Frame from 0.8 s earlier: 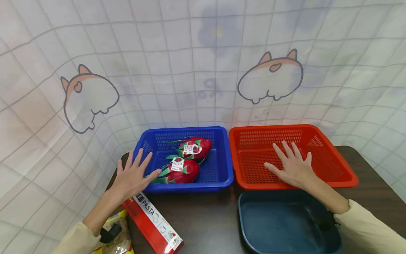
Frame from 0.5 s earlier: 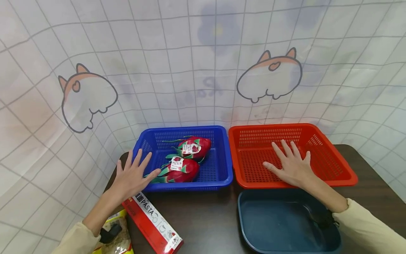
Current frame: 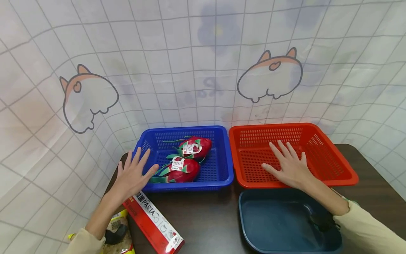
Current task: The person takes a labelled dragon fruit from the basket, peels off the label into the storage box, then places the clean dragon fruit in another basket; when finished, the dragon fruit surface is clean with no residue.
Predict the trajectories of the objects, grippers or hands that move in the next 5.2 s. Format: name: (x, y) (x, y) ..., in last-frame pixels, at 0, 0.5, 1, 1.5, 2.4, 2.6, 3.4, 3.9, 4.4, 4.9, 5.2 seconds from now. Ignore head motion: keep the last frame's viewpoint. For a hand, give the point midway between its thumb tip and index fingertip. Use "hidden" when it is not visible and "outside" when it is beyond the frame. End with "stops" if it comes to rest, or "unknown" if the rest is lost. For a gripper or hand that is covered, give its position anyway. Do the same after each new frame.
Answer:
left hand: (155, 156) (139, 160) (137, 166) (137, 169) unknown
right hand: (263, 153) (254, 155) (220, 159) (183, 159) (173, 168) (173, 168) (173, 167) (173, 169) (176, 168) (176, 167) (173, 160)

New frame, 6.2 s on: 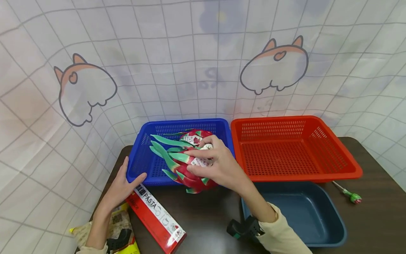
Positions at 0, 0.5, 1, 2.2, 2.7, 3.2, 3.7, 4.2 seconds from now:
red dragon fruit with green leaves: (196, 171) (201, 204) (205, 213) (200, 214) (199, 215) (200, 213) stops
white and red fruit label: (201, 159) (208, 185) (209, 198) (204, 204) stops
right hand: (188, 160) (196, 183) (195, 197) (193, 208) (190, 207) (194, 197) (200, 196) (201, 194)

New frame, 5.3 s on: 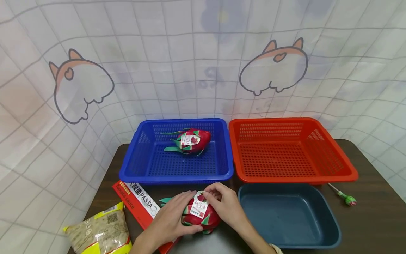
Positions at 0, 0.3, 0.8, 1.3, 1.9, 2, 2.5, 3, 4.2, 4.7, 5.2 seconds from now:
white and red fruit label: (199, 205) (199, 205) (200, 205) (200, 204) (201, 204) (202, 204) (212, 199) (232, 192) (254, 207) (256, 208) (258, 208)
right hand: (204, 191) (204, 190) (204, 190) (205, 190) (205, 189) (205, 189) (213, 185) (238, 184) (252, 202) (258, 205) (262, 206)

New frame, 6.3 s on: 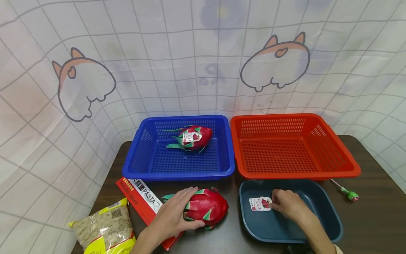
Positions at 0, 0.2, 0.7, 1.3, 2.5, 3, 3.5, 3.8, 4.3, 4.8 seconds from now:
red dragon fruit with green leaves: (205, 207) (205, 208) (205, 208) (205, 208) (206, 209) (211, 212) (214, 211) (212, 206) (218, 201) (260, 166)
left hand: (202, 201) (202, 201) (203, 201) (202, 202) (209, 203) (216, 208) (218, 208) (215, 204) (222, 199) (259, 169)
right hand: (268, 203) (268, 200) (298, 177) (345, 156) (337, 159) unknown

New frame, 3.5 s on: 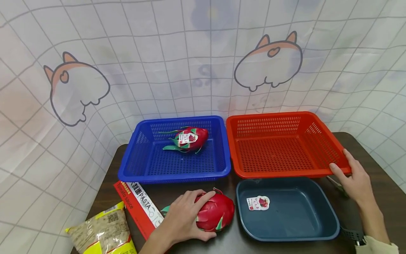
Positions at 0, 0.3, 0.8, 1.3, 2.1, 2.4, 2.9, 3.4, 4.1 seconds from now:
red dragon fruit with green leaves: (211, 212) (209, 207) (215, 202) (256, 166) (283, 138) (286, 133) (285, 128) (276, 133) (268, 140)
left hand: (215, 209) (212, 205) (218, 200) (255, 168) (282, 139) (288, 131) (287, 125) (279, 129) (272, 136)

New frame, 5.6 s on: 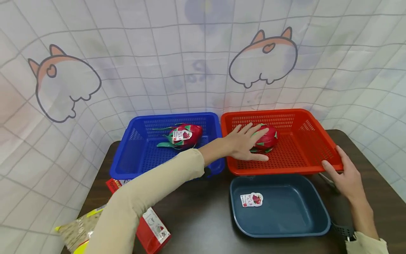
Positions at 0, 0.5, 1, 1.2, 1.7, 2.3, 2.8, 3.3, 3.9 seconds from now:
left hand: (265, 141) (238, 149) (222, 153) (216, 155) (199, 154) (165, 150) (131, 151) (128, 159) (127, 160)
right hand: (326, 152) (327, 146) (285, 152) (273, 154) (252, 152) (213, 138) (187, 130) (178, 126) (178, 132)

